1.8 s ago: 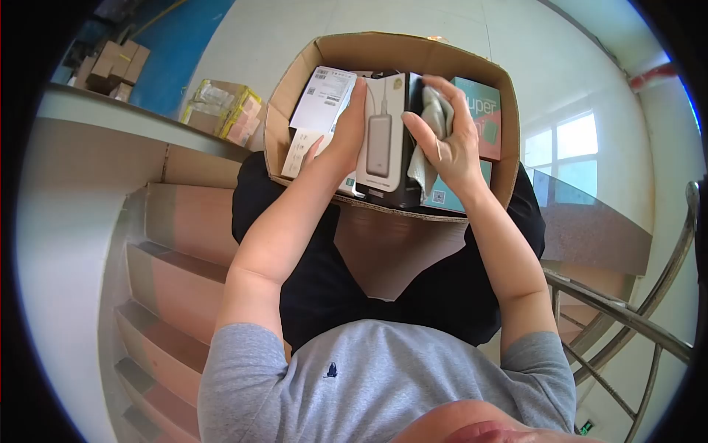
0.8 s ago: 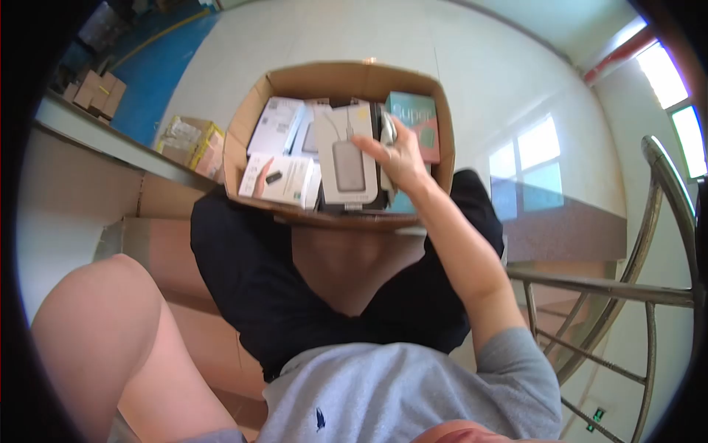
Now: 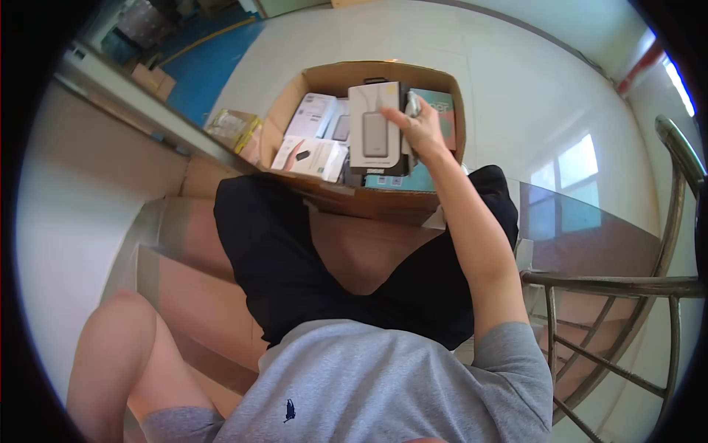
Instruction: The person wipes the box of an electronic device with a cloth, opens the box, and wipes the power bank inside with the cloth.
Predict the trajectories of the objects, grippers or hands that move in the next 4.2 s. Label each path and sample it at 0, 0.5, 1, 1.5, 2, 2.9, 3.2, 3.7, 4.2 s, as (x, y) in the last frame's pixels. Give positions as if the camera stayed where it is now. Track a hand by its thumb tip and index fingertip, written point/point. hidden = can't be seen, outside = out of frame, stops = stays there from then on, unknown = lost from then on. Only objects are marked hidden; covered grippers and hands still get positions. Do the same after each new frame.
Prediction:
white and black power bank box: (376, 127) (388, 125) (392, 130) (377, 114) (411, 112) (353, 109) (372, 110) (365, 118) (364, 118)
pale gray cleaning cloth: (413, 106) (429, 108) (423, 104) (418, 102) (459, 103) (348, 119) (372, 100) (377, 100) (360, 115)
right hand: (383, 113)/(391, 107) (406, 101)/(406, 109) (409, 99)/(409, 119) (401, 90)/(404, 102) (446, 91)/(443, 104) (347, 124)/(341, 103) (361, 111)/(363, 89) (369, 112)/(369, 90) (360, 129)/(353, 105)

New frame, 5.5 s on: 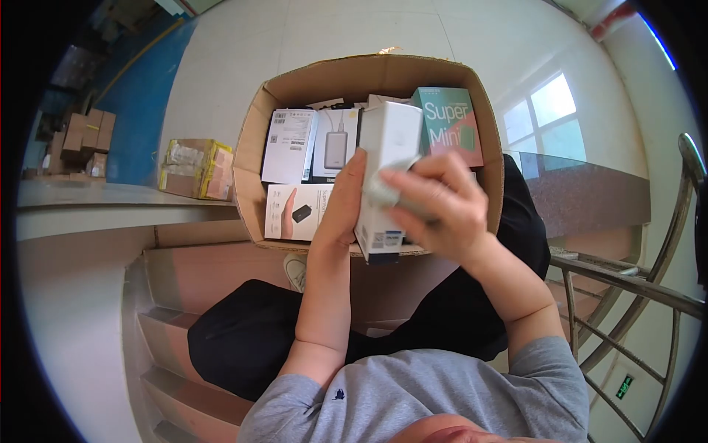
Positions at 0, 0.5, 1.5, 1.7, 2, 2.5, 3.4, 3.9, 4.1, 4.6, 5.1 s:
white and black power bank box: (388, 177) (385, 186) (391, 155) (406, 161) (394, 160) (403, 164) (372, 140) (380, 140) (387, 146) (408, 154) (408, 160)
pale gray cleaning cloth: (395, 192) (410, 181) (415, 153) (441, 126) (401, 177) (429, 142) (408, 160) (436, 125) (444, 130) (449, 144) (450, 153)
left hand: (352, 154)/(387, 152) (357, 153)/(388, 157) (357, 129)/(386, 130) (369, 126)/(397, 131) (373, 135)/(401, 140) (369, 133)/(397, 138) (328, 129)/(357, 126) (354, 138)/(350, 131) (382, 158)/(360, 133) (414, 164)/(392, 132) (422, 178)/(406, 142)
right hand: (390, 207)/(386, 178) (398, 195)/(396, 158) (406, 169)/(398, 137) (425, 141)/(422, 108) (403, 193)/(395, 158) (414, 157)/(414, 125) (394, 180)/(388, 151) (419, 143)/(420, 111) (427, 134)/(429, 102) (435, 146)/(440, 117) (432, 157)/(427, 137)

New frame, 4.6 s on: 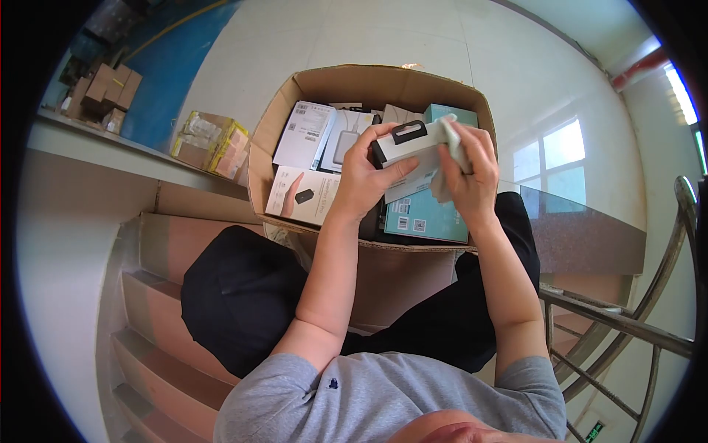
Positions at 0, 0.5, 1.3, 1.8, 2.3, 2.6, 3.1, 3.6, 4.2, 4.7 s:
white and black power bank box: (412, 153) (410, 158) (404, 162) (404, 157) (418, 156) (419, 158) (411, 169) (407, 174) (414, 170) (424, 152)
pale gray cleaning cloth: (449, 150) (448, 156) (440, 161) (443, 159) (415, 177) (469, 153) (460, 169) (439, 173) (445, 165) (454, 154)
left hand: (415, 162)/(401, 132) (420, 176)/(411, 142) (416, 182)/(415, 148) (417, 178)/(411, 145) (417, 182)/(416, 148) (422, 179)/(422, 141) (420, 189)/(426, 178) (425, 198)/(428, 196) (417, 188)/(424, 180) (415, 168)/(420, 143)
right hand: (436, 150)/(444, 125) (432, 159)/(430, 138) (423, 171)/(419, 151) (425, 168)/(428, 150) (421, 173)/(420, 158) (450, 145)/(460, 132) (437, 173)/(440, 160) (430, 169)/(426, 154) (439, 172)/(428, 154) (441, 144)/(441, 127)

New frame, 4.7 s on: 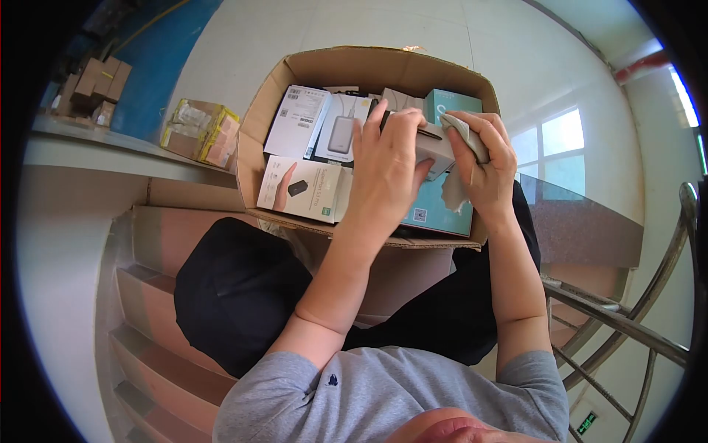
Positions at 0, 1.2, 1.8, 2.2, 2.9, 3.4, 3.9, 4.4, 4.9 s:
white and black power bank box: (429, 144) (417, 153) (408, 157) (408, 160) (393, 170) (418, 143) (414, 149) (405, 142) (403, 137)
pale gray cleaning cloth: (462, 147) (425, 165) (453, 147) (447, 148) (449, 151) (465, 153) (452, 147) (436, 149) (434, 147)
left hand: (419, 160)/(425, 134) (414, 172)/(405, 139) (395, 174)/(380, 149) (391, 179)/(381, 154) (416, 175)/(416, 154) (431, 164)/(413, 130) (420, 162)/(412, 133) (414, 155)/(400, 114) (407, 157)/(394, 116)
right hand: (448, 136)/(448, 118) (416, 165)/(411, 149) (429, 151)/(428, 130) (437, 153)/(433, 129) (442, 148)/(440, 132) (453, 141)/(460, 122) (441, 141)/(440, 123) (426, 143)/(427, 126) (432, 138)/(432, 120)

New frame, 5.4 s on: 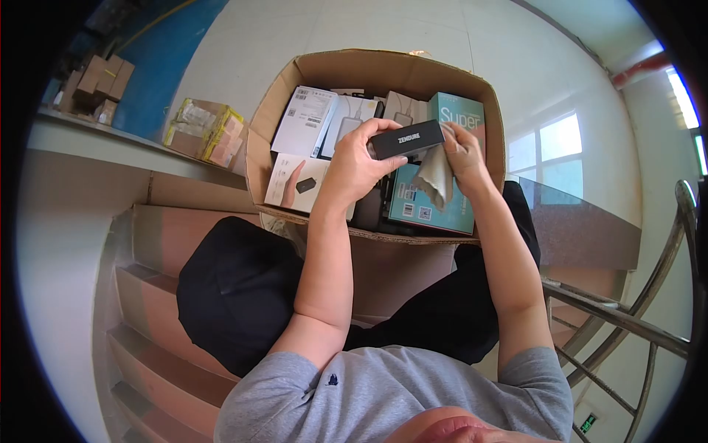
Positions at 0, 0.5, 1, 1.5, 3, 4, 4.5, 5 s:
white and black power bank box: (406, 140) (418, 132) (391, 131) (402, 139) (408, 149) (404, 154) (410, 153) (411, 153)
pale gray cleaning cloth: (436, 175) (455, 180) (447, 132) (445, 121) (434, 125) (429, 121) (384, 138) (383, 137)
left hand: (401, 165)/(398, 129) (422, 172)/(434, 133) (389, 123)/(370, 113) (400, 131)/(387, 121) (374, 123)/(403, 118) (351, 113)/(402, 113) (358, 119)/(410, 121) (364, 121)/(408, 123)
right hand: (439, 127)/(432, 131) (451, 117)/(435, 106) (429, 143)/(434, 112) (443, 134)/(441, 101) (428, 140)/(428, 121) (425, 131)/(427, 106) (402, 151)/(396, 123) (393, 158)/(382, 130)

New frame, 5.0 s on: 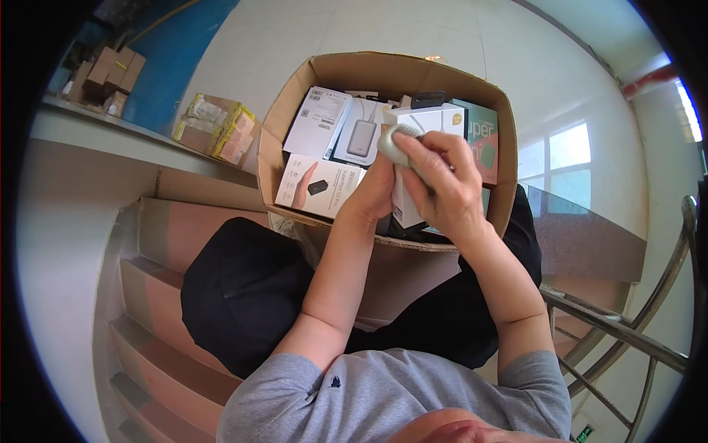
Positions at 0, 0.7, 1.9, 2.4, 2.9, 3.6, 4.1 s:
white and black power bank box: (426, 161) (423, 164) (428, 168) (429, 127) (425, 173) (427, 174) (430, 176)
pale gray cleaning cloth: (400, 144) (444, 126) (455, 131) (466, 122) (448, 122) (448, 123) (456, 124)
left hand: (380, 127)/(423, 129) (371, 122)/(420, 125) (433, 161)/(430, 134) (540, 196)/(550, 133) (560, 338)/(587, 306) (583, 338)/(597, 304) (590, 338)/(598, 299)
right hand: (409, 166)/(400, 138) (439, 145)/(437, 117) (443, 143)/(452, 112) (452, 143)/(463, 124) (434, 142)/(449, 126) (427, 142)/(439, 122) (434, 141)/(445, 122)

